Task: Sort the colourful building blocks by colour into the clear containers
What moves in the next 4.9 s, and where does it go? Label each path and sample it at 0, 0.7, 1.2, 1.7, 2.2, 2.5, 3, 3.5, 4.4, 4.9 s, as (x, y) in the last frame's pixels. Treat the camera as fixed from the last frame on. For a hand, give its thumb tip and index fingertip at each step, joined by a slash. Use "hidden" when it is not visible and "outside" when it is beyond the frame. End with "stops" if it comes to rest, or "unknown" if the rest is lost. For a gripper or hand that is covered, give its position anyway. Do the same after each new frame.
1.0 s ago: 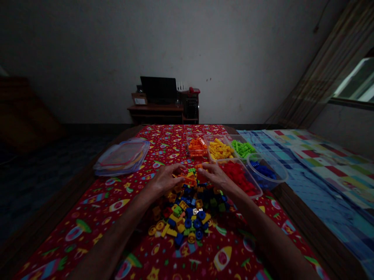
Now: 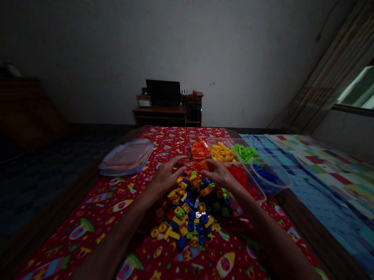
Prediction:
orange building block: (200, 166) (204, 146) (197, 145) (195, 147) hidden hidden hidden hidden hidden hidden
small orange building block: hidden hidden hidden hidden hidden hidden (188, 170) (185, 167) (193, 149) hidden
left hand: (186, 168)/(187, 158) (178, 167)/(182, 164) (177, 169)/(182, 168) (174, 171)/(177, 169) (178, 184)/(186, 178) (187, 182)/(190, 181) (178, 176)/(178, 177) (175, 170)/(174, 170) (178, 170)/(179, 166) (170, 172)/(172, 171)
right hand: (201, 170)/(199, 166) (202, 143)/(202, 143) (195, 147)/(195, 144) (201, 146)/(195, 143) (197, 184)/(194, 185) (194, 186)/(196, 187) (189, 171)/(187, 170) (185, 169)/(182, 167) (193, 153)/(191, 147) (190, 165)/(188, 167)

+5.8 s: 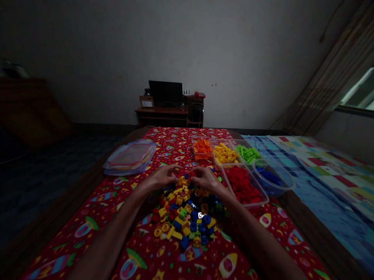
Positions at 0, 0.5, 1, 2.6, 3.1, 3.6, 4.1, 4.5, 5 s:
red building block: (191, 176) (196, 172) (240, 166) hidden hidden hidden hidden hidden hidden
left hand: (178, 180)/(182, 170) (193, 180)/(193, 164) (191, 176)/(193, 172) (193, 180)/(196, 179) (192, 181)/(196, 180) (193, 182)/(197, 181) (186, 174)/(189, 173) (165, 198)/(164, 180) (184, 194)/(182, 177)
right hand: (192, 179)/(189, 177) (199, 173)/(195, 174) (240, 165)/(238, 168) unknown

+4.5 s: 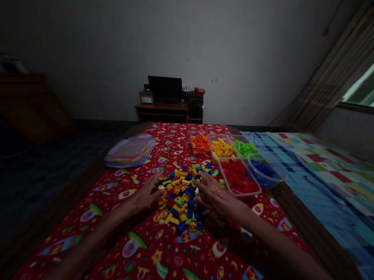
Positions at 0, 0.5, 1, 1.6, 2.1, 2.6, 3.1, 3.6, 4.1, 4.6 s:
yellow building block: hidden hidden (180, 172) (186, 171) (221, 141) hidden hidden hidden hidden hidden
round yellow building block: hidden hidden hidden hidden hidden hidden (193, 169) (191, 167) (186, 169) (202, 153)
left hand: (164, 188)/(163, 172) (181, 185)/(180, 169) (178, 171)/(180, 169) (187, 166)/(186, 161) (180, 167)/(182, 166) (178, 173)/(183, 172) (178, 175)/(181, 173) (178, 168)/(177, 165) (186, 170)/(184, 170) (181, 166)/(182, 168)
right hand: (199, 198)/(194, 185) (195, 180)/(190, 169) (190, 177)/(184, 170) (186, 173)/(183, 168) (222, 138)/(221, 138) (195, 176)/(189, 175) (195, 174)/(193, 173) (195, 172)/(192, 165) (189, 175)/(184, 168) (204, 154)/(202, 150)

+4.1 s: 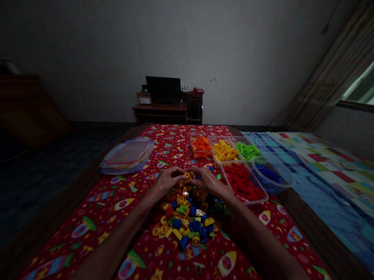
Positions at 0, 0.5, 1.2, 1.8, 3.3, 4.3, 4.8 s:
round yellow building block: (187, 176) (204, 158) hidden hidden hidden hidden hidden
green building block: hidden hidden hidden hidden (199, 172) (223, 148) hidden
left hand: (187, 177)/(185, 176) (182, 173)/(182, 174) (176, 182)/(180, 176) (169, 169)/(168, 166) (178, 181)/(181, 172) (182, 177)/(185, 173) (181, 177)/(184, 173)
right hand: (190, 182)/(185, 175) (206, 159)/(204, 154) (196, 177)/(192, 178) (187, 173)/(189, 178) (203, 177)/(200, 176) (220, 152)/(218, 150) unknown

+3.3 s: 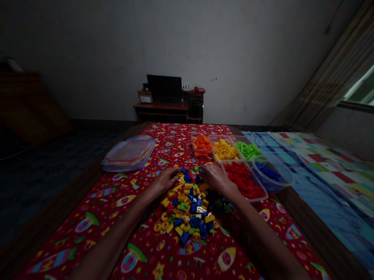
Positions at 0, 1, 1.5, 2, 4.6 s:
green building block: (199, 170) (223, 147) hidden hidden hidden
right hand: (203, 175)/(201, 174) (220, 151)/(218, 148) unknown

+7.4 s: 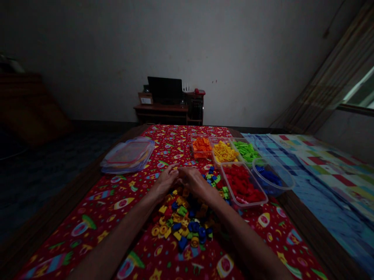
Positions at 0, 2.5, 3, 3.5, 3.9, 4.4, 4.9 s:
pile of mixed colour blocks: (188, 216) (188, 216) (188, 216) (188, 216) (188, 216) (194, 200) (197, 182)
small yellow building block: (178, 177) (219, 144) hidden hidden hidden hidden hidden
left hand: (181, 170)/(180, 165) (164, 173)/(169, 173) (165, 173)/(169, 173) (165, 173)/(169, 173) (168, 170)/(171, 168) (157, 240)/(160, 200) (186, 206)/(186, 181)
right hand: (181, 181)/(174, 176) (220, 145)/(217, 144) unknown

